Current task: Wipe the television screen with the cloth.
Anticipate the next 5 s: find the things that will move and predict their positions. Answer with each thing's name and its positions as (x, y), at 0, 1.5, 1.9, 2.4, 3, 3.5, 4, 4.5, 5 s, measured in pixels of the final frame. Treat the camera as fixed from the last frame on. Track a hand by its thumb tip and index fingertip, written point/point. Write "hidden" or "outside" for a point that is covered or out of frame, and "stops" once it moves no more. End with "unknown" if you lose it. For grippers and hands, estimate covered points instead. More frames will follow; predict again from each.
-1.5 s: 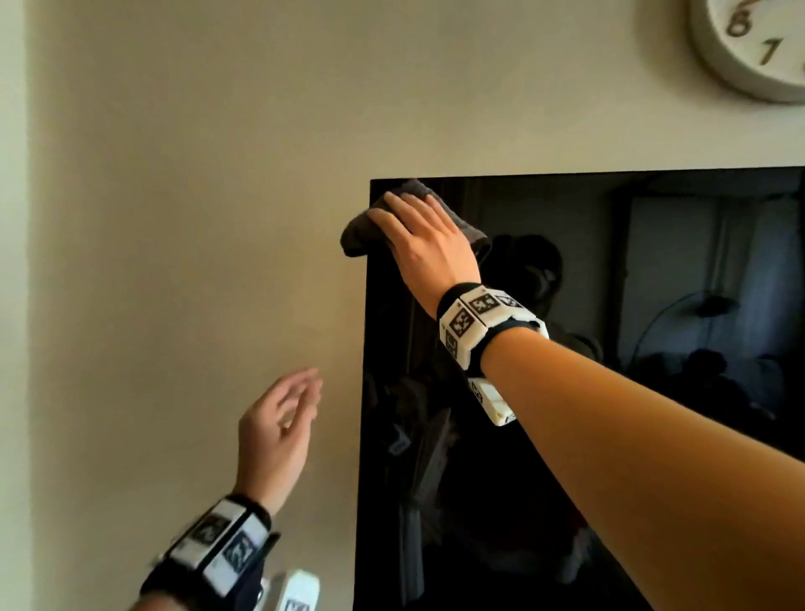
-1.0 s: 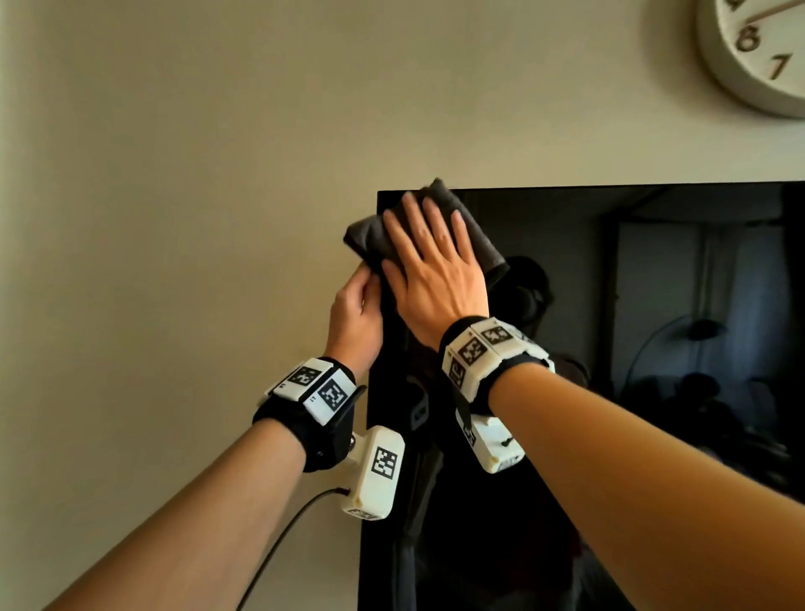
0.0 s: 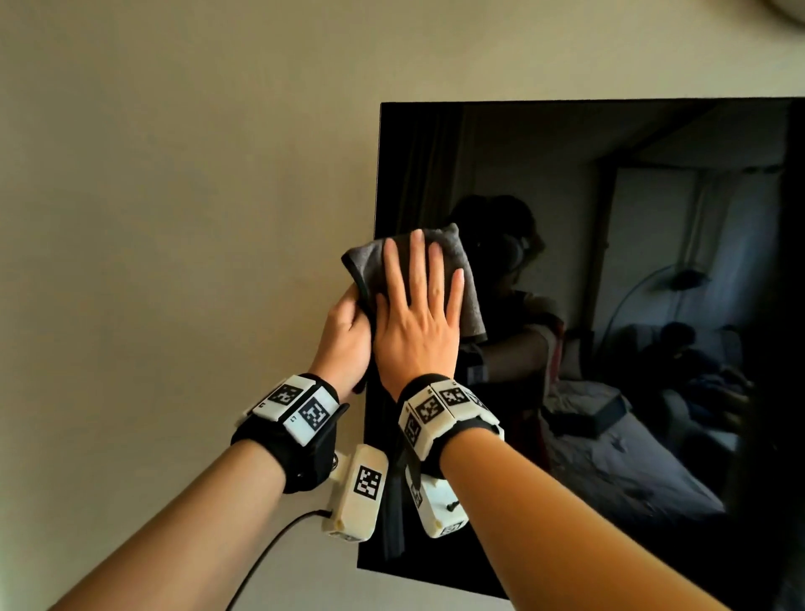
gray cleaning cloth: (415, 287) (403, 486) (400, 530) (479, 537) (566, 554) (620, 566) (734, 591) outside outside
left hand: (371, 300)/(382, 267) (362, 485)/(374, 461) (358, 542)/(375, 525) (424, 569)/(362, 551) (488, 580)/(453, 559) (549, 600)/(500, 577) outside/(594, 587) outside outside
right hand: (386, 298)/(399, 247) (381, 493)/(383, 448) (384, 551)/(372, 501) (465, 569)/(445, 523) (551, 583)/(524, 540) (605, 596)/(577, 555) outside/(690, 575) outside outside

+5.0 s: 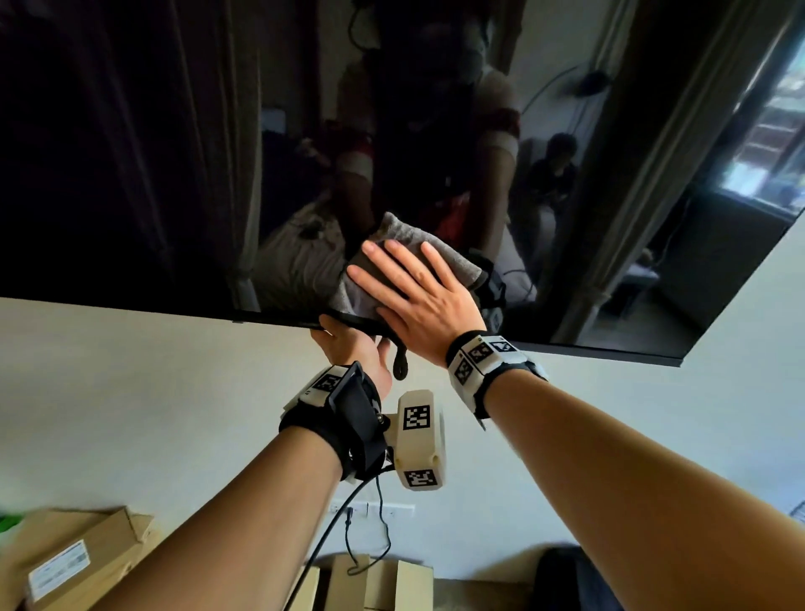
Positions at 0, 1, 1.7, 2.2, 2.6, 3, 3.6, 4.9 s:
gray cleaning cloth: (405, 277) (540, 297) (646, 319) (665, 282) (711, 264) (745, 226) outside outside
left hand: (331, 316)/(329, 308) (458, 328)/(447, 323) (525, 337)/(515, 329) (660, 319)/(639, 317) (657, 291)/(672, 227) (698, 243)/(728, 179) (661, 241)/(665, 157) (673, 224)/(685, 131)
right hand: (384, 300)/(358, 259) (519, 316)/(502, 280) (616, 333)/(611, 301) (625, 301)/(650, 255) (648, 277)/(699, 225) (683, 224)/(749, 170) (746, 125)/outside outside

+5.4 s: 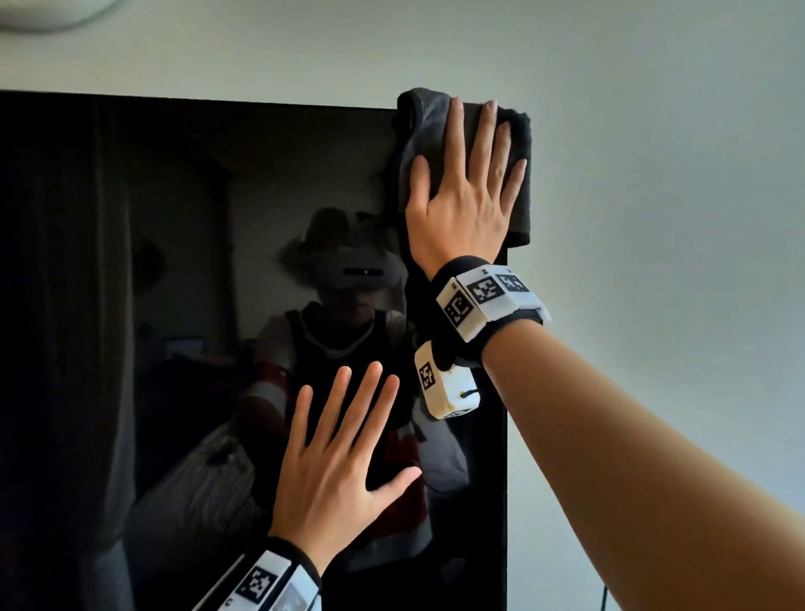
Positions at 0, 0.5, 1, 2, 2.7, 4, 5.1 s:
gray cleaning cloth: (463, 170) (413, 164) (381, 171) (327, 160) (193, 147) outside outside
left hand: (408, 474)/(382, 383) (327, 393)/(300, 301) (263, 360)/(251, 248) (236, 357)/(230, 250) (89, 374)/(86, 267) outside outside
right hand: (423, 168)/(463, 110) (368, 166)/(409, 101) (327, 162)/(376, 101) (279, 149)/(323, 87) (140, 139)/(182, 67) outside outside

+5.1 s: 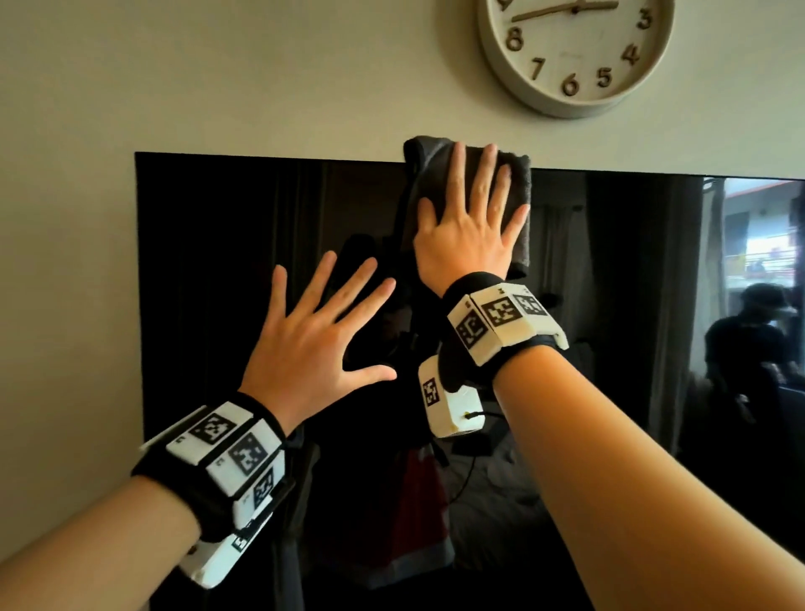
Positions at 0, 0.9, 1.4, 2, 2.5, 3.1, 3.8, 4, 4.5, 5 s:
gray cleaning cloth: (468, 208) (322, 206) (248, 199) (251, 264) (298, 272) (310, 280) (398, 288) (397, 312) (438, 315) (477, 316)
left hand: (391, 374)/(381, 289) (280, 377)/(282, 300) (251, 367)/(257, 311) (158, 291)/(159, 244) (210, 402)/(181, 276) (210, 399)/(179, 277) (288, 455)/(258, 314) (290, 451)/(258, 318) (293, 456)/(264, 320) (359, 518)/(359, 378)
right hand: (421, 200)/(455, 143) (273, 205)/(298, 137) (200, 206)/(206, 138) (209, 286)/(211, 221) (255, 293)/(267, 230) (271, 308)/(274, 245) (346, 311)/(357, 251) (357, 331)/(370, 272) (392, 331)/(406, 274) (434, 331)/(452, 275)

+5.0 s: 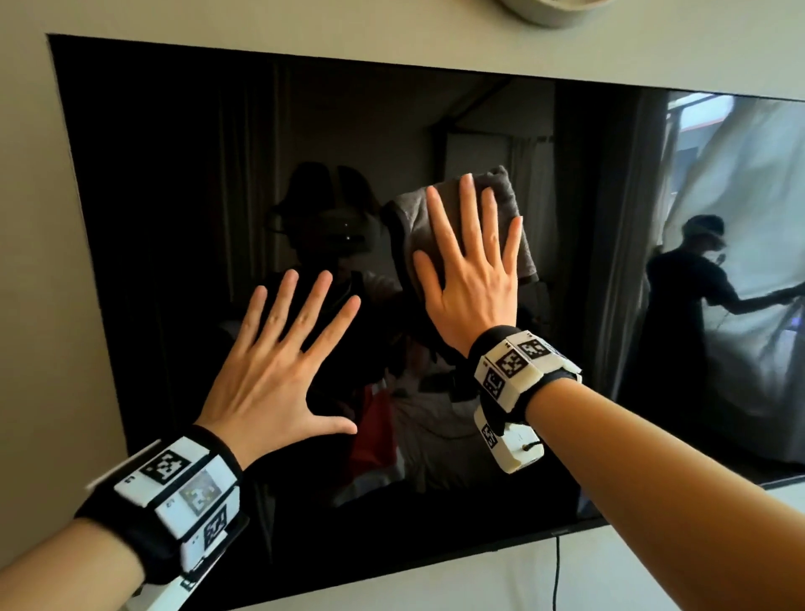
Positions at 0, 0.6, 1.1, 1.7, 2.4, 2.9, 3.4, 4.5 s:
gray cleaning cloth: (462, 237) (468, 278) (553, 254) (661, 252) (735, 239) (776, 234) (766, 252) (799, 349)
left hand: (352, 437)/(344, 305) (359, 426)/(338, 306) (446, 427)/(417, 301) (506, 417)/(479, 293) (588, 394)/(575, 277) (630, 391)/(632, 279) (625, 391)/(634, 281) (679, 394)/(691, 297)
right hand: (419, 255)/(437, 195) (431, 304)/(436, 247) (517, 269)/(536, 214) (617, 249)/(658, 205) (691, 240)/(733, 195) (729, 236)/(772, 195) (728, 260)/(759, 213) (759, 344)/(800, 313)

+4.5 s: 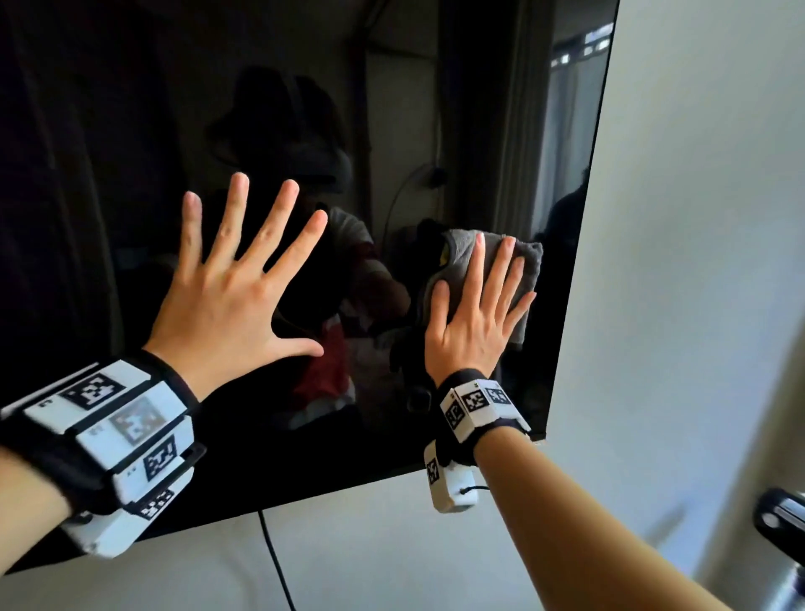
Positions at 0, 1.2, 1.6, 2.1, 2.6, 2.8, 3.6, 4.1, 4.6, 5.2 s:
gray cleaning cloth: (484, 290) (322, 391) (307, 389) (214, 401) (31, 405) (56, 404) outside outside outside outside
left hand: (315, 353)/(309, 218) (98, 445)/(135, 320) (99, 438)/(129, 315) outside outside outside outside outside outside outside
right hand: (443, 285)/(489, 242) (286, 368)/(356, 349) (277, 360)/(340, 350) (173, 379)/(250, 357) outside/(70, 347) outside/(101, 352) outside outside outside outside

